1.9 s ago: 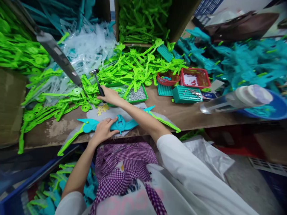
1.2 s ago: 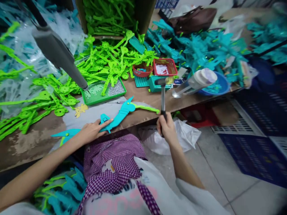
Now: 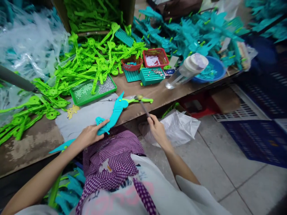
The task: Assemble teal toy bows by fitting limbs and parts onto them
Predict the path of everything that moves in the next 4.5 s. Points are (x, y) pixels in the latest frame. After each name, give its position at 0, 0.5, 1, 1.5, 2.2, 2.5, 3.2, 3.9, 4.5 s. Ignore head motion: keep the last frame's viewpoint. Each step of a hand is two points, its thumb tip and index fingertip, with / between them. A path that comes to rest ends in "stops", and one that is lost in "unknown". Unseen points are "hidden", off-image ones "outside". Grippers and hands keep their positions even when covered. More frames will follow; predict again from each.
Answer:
small black-handled hammer: (143, 107) (150, 100) (101, 127) (101, 121) (93, 128) (83, 135) (53, 78) stops
teal toy bow with green limbs: (102, 125) (109, 109) (110, 111) (106, 115) (103, 117) (104, 116) (91, 118) (99, 108) (97, 108)
left hand: (102, 133)/(107, 119) (111, 118)/(113, 104) (59, 158)/(65, 160) (63, 154)/(67, 158) (63, 154)/(67, 158) (62, 155)/(67, 158) (22, 171)/(27, 170) (11, 173)/outside (90, 119)/(88, 116)
right hand: (149, 117)/(147, 114) (146, 114)/(144, 112) (103, 135)/(106, 137) (99, 131)/(106, 132) (88, 140)/(96, 138) (78, 144)/(85, 142) (22, 115)/(13, 103) (88, 120)/(90, 114) (96, 117)/(89, 115)

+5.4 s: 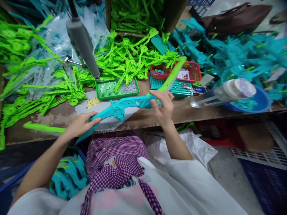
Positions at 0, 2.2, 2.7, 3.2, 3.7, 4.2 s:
teal toy bow with green limbs: (118, 110) (112, 123) (66, 212) outside hidden hidden
left hand: (101, 119)/(100, 120) (81, 144)/(72, 137) outside outside outside outside

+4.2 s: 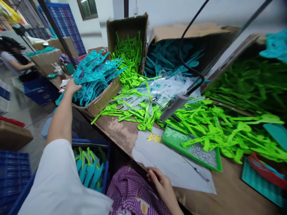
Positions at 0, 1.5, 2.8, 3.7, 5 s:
teal bow body shell: (72, 87) (108, 117) (240, 192) (233, 156) (203, 138)
left hand: (83, 86)/(76, 78) (105, 120)/(103, 120) (198, 205)/(203, 196) (221, 192)/(210, 175) (190, 167)/(189, 154)
right hand: (149, 168)/(145, 168) (133, 114)/(133, 115) outside (209, 201)/(203, 197) outside

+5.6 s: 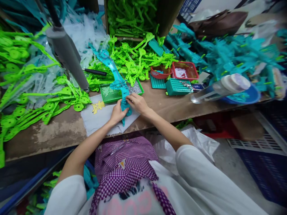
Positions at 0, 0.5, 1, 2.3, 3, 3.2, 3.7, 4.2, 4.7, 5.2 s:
teal bow body shell: (118, 83) (119, 83) (118, 84) (118, 81) (119, 83) (118, 83) (118, 82) (137, 90) (135, 119) (119, 112)
left hand: (129, 109)/(125, 100) (129, 109)/(125, 100) (128, 108)/(125, 100) (129, 107)/(124, 100) (129, 108)/(125, 100) (129, 109)/(125, 101) (129, 108)/(125, 101) (128, 130)/(121, 113) (89, 124)/(86, 119) (103, 117)/(101, 113)
right hand: (127, 100)/(125, 100) (127, 98)/(124, 98) (127, 102)/(124, 98) (185, 79)/(185, 79) (127, 100)/(126, 100) (127, 99)/(126, 100) (130, 104)/(125, 100) (143, 108)/(145, 101) (150, 122)/(143, 115) (131, 113)/(126, 105)

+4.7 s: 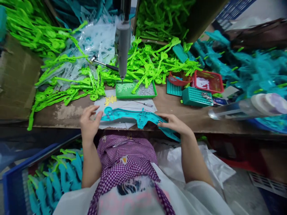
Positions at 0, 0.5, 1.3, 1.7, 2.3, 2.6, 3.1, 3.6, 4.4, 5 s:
teal bow body shell: (143, 118) (129, 107) (130, 107) (130, 107) (128, 108) (129, 108) (129, 106) (129, 108) stops
thin wire with LEDs: (143, 104) (140, 108) (135, 115) (133, 116) (125, 115) (126, 115) (131, 113) (126, 125) stops
left hand: (102, 110)/(99, 106) (113, 109)/(112, 104) (136, 115)/(135, 113) (138, 117)/(135, 113) (100, 113)/(97, 109) (125, 118)/(124, 113) (144, 109)/(146, 108) (112, 110)/(106, 104) (112, 123)/(109, 115) (103, 115)/(104, 116)
right hand: (157, 124)/(152, 115) (141, 110)/(137, 102) (137, 116)/(137, 113) (138, 115)/(136, 115) (155, 109)/(155, 108) (149, 114)/(150, 111) (143, 112)/(141, 109) (152, 112)/(149, 111) (142, 115)/(136, 114) (172, 136)/(173, 144)

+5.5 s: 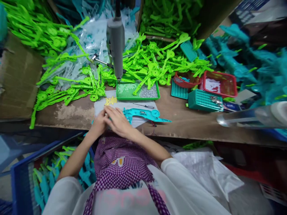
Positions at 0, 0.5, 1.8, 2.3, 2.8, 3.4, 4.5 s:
left hand: (109, 119)/(112, 116) (104, 124)/(105, 121) (124, 125)/(122, 117) (120, 110)/(119, 112) (122, 109)/(121, 108) (121, 109)/(121, 105) (126, 116)/(124, 105)
right hand: (106, 122)/(103, 111) (123, 118)/(123, 106) (144, 109)/(141, 112) (142, 116)/(140, 116) (141, 116)/(141, 119) (138, 114)/(139, 116) (135, 115)/(137, 116)

